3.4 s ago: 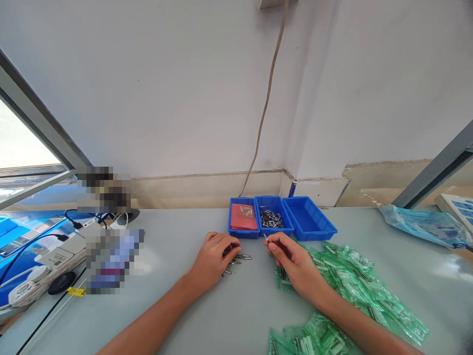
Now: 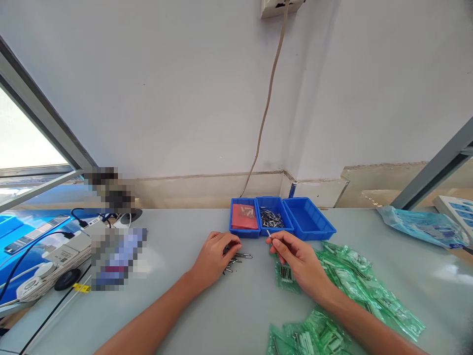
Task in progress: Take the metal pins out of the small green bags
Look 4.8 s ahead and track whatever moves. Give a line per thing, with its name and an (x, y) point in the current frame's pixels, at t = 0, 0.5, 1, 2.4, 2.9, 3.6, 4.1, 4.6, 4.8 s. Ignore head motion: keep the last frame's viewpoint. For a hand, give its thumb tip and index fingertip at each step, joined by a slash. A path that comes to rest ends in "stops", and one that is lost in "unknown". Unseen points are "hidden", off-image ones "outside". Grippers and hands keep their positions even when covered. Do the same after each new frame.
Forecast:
metal pin: (269, 235) (272, 234) (268, 238) (267, 236) (263, 245) (271, 235) (269, 236) (269, 239) (274, 231)
right hand: (273, 239)/(268, 243) (275, 237)/(269, 240) (273, 242)/(271, 244) (271, 242)/(267, 242) (267, 248)/(268, 248) (273, 240)/(269, 246) (272, 240)/(274, 241) (271, 242)/(272, 245) (275, 235)/(278, 247)

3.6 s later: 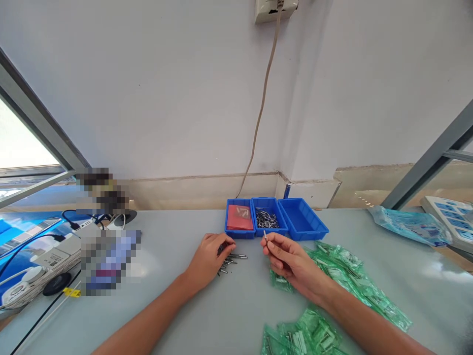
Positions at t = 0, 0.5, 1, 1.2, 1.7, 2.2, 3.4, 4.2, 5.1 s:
metal pin: (265, 236) (264, 237) (263, 239) (268, 232) (268, 231) (249, 262) (251, 267) (251, 264) (250, 255)
left hand: (233, 244)/(233, 248) (233, 245)/(231, 249) (233, 245)/(230, 250) (233, 245)/(229, 251) (238, 246)/(235, 252) (247, 263)/(245, 261) (251, 269)/(247, 267) (250, 267)/(245, 263) (243, 256)/(241, 258)
right hand: (267, 240)/(263, 246) (267, 240)/(268, 241) (265, 242)/(266, 245) (269, 235)/(272, 247) (269, 234)/(267, 235) (253, 264)/(254, 269) (257, 266)/(252, 270) (257, 263)/(253, 269) (261, 254)/(257, 259)

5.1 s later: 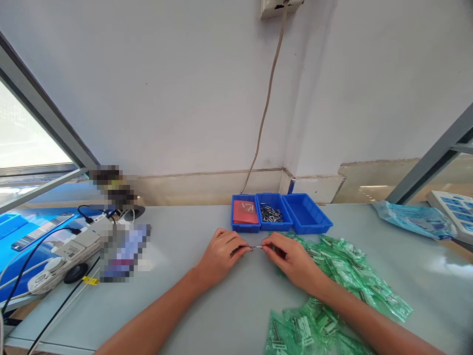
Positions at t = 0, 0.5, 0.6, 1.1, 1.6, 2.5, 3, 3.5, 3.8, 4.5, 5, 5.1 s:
metal pin: (257, 247) (258, 248) (258, 248) (258, 250) (259, 251) (266, 240) (275, 240) (274, 230) stops
left hand: (250, 248)/(248, 249) (251, 250)/(250, 251) (251, 251)/(250, 252) (253, 254)/(252, 254) (253, 256)/(252, 256) (251, 257)/(249, 248) (248, 250)/(245, 247) stops
right hand: (267, 246)/(263, 251) (266, 248)/(261, 249) (266, 247)/(260, 250) (264, 249)/(260, 251) (264, 248)/(262, 251) (272, 234)/(272, 240) (276, 230)/(278, 236) (276, 229)/(272, 226) stops

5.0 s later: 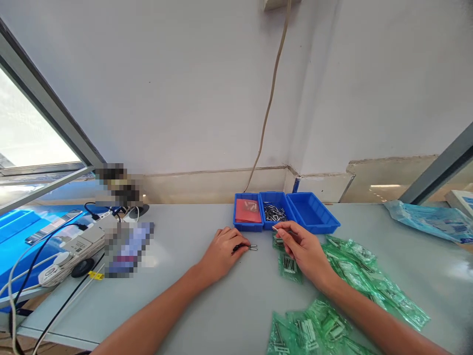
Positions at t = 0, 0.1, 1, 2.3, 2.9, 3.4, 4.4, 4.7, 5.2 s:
left hand: (248, 246)/(250, 247) (247, 247)/(248, 247) (246, 243)/(251, 244) (246, 244)/(252, 248) (241, 243)/(245, 241) (235, 240)/(240, 240) (230, 236)/(236, 237) stops

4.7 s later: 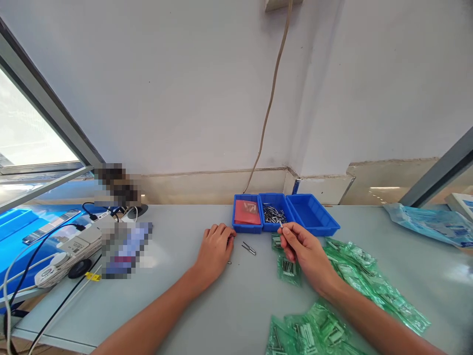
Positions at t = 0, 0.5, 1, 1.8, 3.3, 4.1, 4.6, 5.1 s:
metal pin: (281, 226) (273, 233) (274, 228) stops
pile of loose metal pins: hidden hidden hidden (228, 244) (222, 249) (231, 253) stops
left hand: (229, 237)/(235, 238) (230, 236)/(235, 238) (231, 234)/(236, 236) (239, 234)/(245, 234) (251, 264)/(255, 265) (250, 267)/(245, 258) (251, 267)/(249, 258) (254, 263)/(249, 252)
right hand: (283, 226)/(280, 233) (274, 236)/(278, 239) (277, 230)/(274, 235) stops

